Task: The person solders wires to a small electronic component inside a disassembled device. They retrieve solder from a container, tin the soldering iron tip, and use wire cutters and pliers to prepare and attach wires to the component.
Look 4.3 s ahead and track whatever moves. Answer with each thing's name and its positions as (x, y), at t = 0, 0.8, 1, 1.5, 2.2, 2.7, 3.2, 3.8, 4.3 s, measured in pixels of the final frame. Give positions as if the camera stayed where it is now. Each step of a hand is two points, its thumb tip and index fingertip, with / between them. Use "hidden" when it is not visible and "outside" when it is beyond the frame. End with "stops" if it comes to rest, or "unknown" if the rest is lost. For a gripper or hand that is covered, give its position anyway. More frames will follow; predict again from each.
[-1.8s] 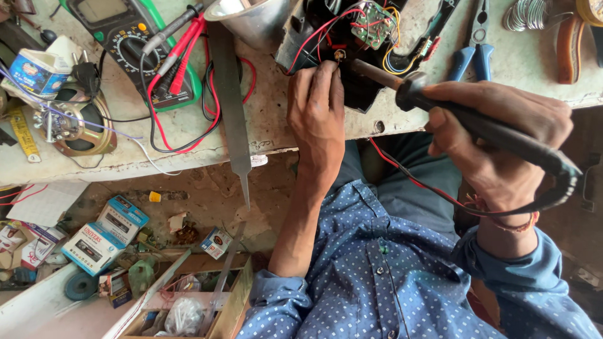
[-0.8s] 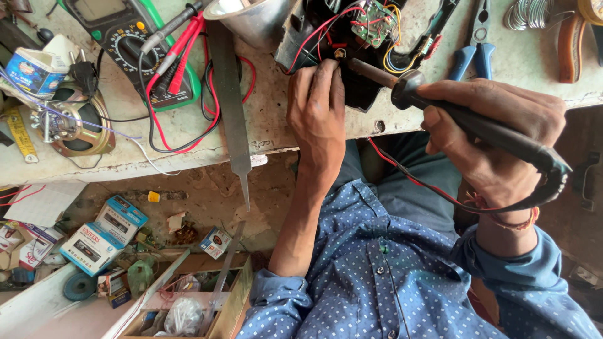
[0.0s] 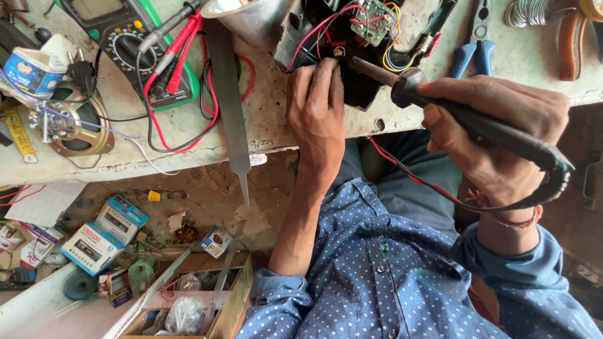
black-handled soldering iron: (445, 105) (517, 149) (536, 164) (505, 201) (444, 169) (441, 162) stops
right hand: (424, 102)/(427, 81) (543, 163)/(533, 143) (583, 186)/(549, 172) (514, 203)/(515, 196) (429, 156)/(433, 138) (444, 147)/(458, 127) (505, 122)/(491, 119) (507, 63)/(486, 70) (489, 68)/(480, 67)

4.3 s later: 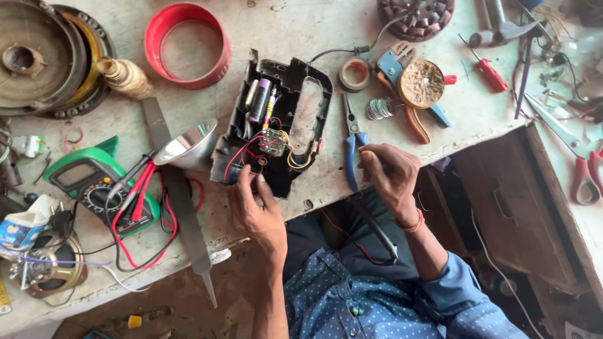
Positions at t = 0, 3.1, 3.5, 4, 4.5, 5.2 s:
clear plastic component box: hidden hidden (517, 310) (429, 212) (311, 171) (360, 135)
left hand: (259, 175)/(249, 164) (256, 180)/(246, 166) (255, 179)/(246, 166) (256, 184)/(244, 170) (308, 223)/(291, 195) (345, 188)/(322, 155)

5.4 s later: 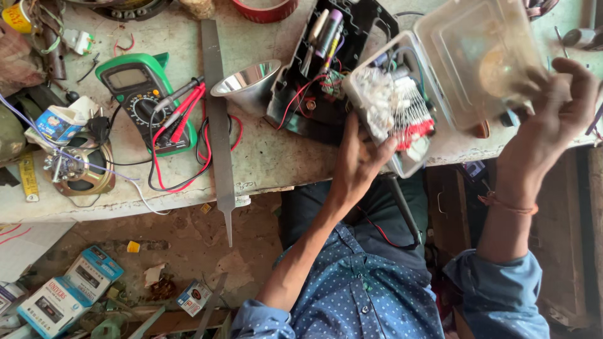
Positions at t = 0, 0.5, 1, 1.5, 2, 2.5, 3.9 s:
clear plastic component box: (415, 94) (416, 78) (417, 78) (417, 78) (417, 78) (417, 78) (404, 94)
small wire-lead component: hidden hidden hidden hidden (418, 115) (405, 143) (352, 173)
left hand: (390, 141)/(368, 104) (391, 135)/(354, 97) (391, 138)/(397, 106) (406, 144)/(404, 110) (401, 149)/(396, 111) (408, 151)/(405, 125) (370, 152)/(367, 150)
right hand: (554, 82)/(553, 68) (404, 119)/(411, 104) (405, 121)/(412, 114) (415, 127)/(417, 119) (423, 120)/(426, 110) (412, 149)/(409, 142) (398, 158)/(438, 107)

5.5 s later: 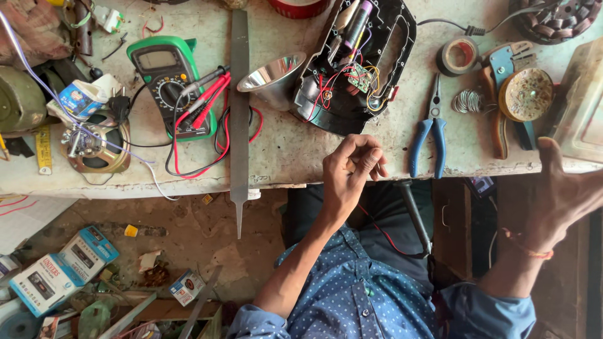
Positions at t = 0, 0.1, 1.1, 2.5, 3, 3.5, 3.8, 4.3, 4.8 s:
small wire-lead component: hidden hidden (365, 141) (358, 139) (342, 127) (354, 127) (359, 127) (354, 128) (352, 128)
round yellow flux tin: (527, 94) (527, 94) (527, 94) (527, 94) (527, 94) (527, 94) (522, 94) (458, 94) (456, 95)
left hand: (378, 150)/(380, 148) (379, 150)/(380, 148) (365, 135)/(372, 132) (349, 132)/(350, 132) (340, 128)/(341, 123) (350, 131)/(349, 123) (352, 137)/(351, 124) (350, 135)/(345, 129) (344, 138)/(344, 127)

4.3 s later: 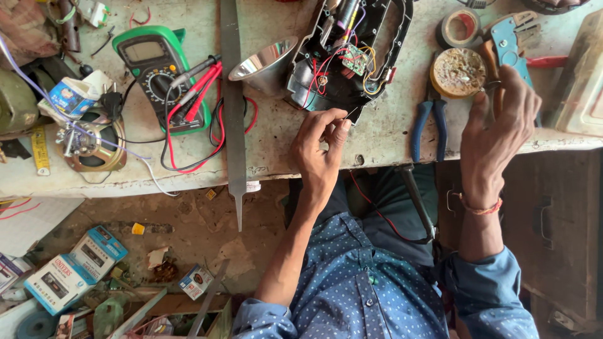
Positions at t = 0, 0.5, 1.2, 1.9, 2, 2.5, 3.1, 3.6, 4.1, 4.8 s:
small wire-lead component: (351, 113) (348, 114) (349, 115) (371, 129) (373, 126) (373, 123) (375, 122) (374, 123) (369, 124) (328, 100)
round yellow flux tin: (459, 73) (457, 73) (396, 119) (390, 123) (390, 123) (388, 123) (387, 124) (387, 124) (391, 121) (391, 121)
left hand: (347, 121)/(342, 114) (341, 124)/(340, 113) (343, 125)/(340, 117) (361, 137)/(360, 126) (365, 139)/(365, 127) (367, 142)/(368, 128) (366, 143)/(368, 126) (366, 143)/(368, 127) (363, 133)/(359, 126) (328, 110)/(323, 112)
right hand: (478, 100)/(508, 68) (435, 103)/(486, 53) (385, 145)/(416, 82) (381, 150)/(409, 92) (381, 151)/(408, 93) (380, 152)/(406, 94) (378, 152)/(405, 95) (378, 152)/(405, 95) (379, 147)/(414, 90) (400, 159)/(442, 120)

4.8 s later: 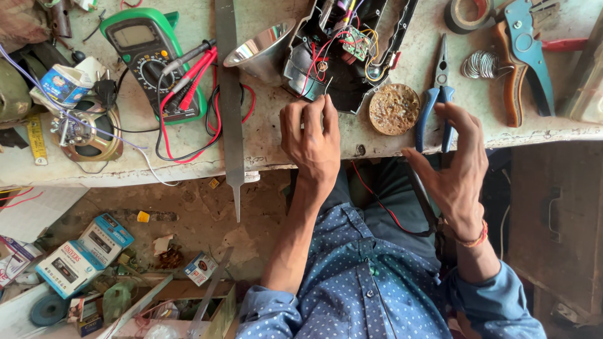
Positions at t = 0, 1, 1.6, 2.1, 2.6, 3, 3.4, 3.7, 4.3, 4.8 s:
small wire-lead component: (328, 88) (324, 81) (325, 81) (325, 79) (349, 87) (352, 89) (352, 93) (367, 99) (395, 134) (403, 140)
blue and orange wire stripper: (524, 47) (524, 47) (524, 47) (524, 47) (524, 47) (524, 47) (543, 48) (564, 90) (429, 133) (430, 136)
left hand: (328, 98)/(322, 100) (328, 89)/(323, 91) (329, 89)/(324, 92) (329, 89)/(324, 90) (343, 98)/(337, 94) (343, 100)/(338, 96) (344, 104)/(340, 98) (362, 113)/(358, 107) (390, 141)/(386, 131) (399, 151)/(395, 139)
right hand: (403, 149)/(448, 108) (452, 180)/(462, 173) (413, 190)/(434, 171) (398, 180)/(417, 164) (444, 173)/(449, 165) (501, 105)/(553, 74) (532, 95)/(552, 72) (540, 123)/(501, 120) (413, 172)/(409, 154) (409, 181)/(406, 157)

